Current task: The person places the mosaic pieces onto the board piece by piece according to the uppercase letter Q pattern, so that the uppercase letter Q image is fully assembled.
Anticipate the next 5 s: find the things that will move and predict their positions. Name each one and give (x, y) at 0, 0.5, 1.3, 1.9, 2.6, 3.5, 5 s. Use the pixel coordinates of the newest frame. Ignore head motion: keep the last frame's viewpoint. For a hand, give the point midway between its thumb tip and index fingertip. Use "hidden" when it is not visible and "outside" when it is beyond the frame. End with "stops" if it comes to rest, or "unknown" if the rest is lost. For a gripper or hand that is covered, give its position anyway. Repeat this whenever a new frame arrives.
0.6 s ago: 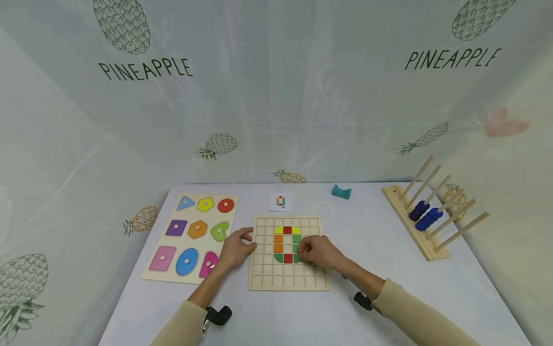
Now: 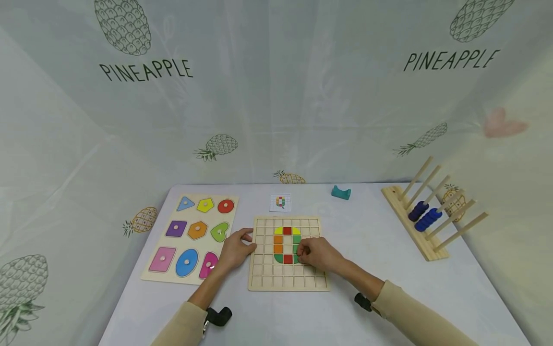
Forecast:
small blue mosaic piece: hidden (345, 275) (345, 275) (345, 276) (344, 274) (333, 273) (299, 268)
right hand: (301, 262) (319, 258) (346, 274) (346, 278) (346, 280) (336, 279) (298, 273)

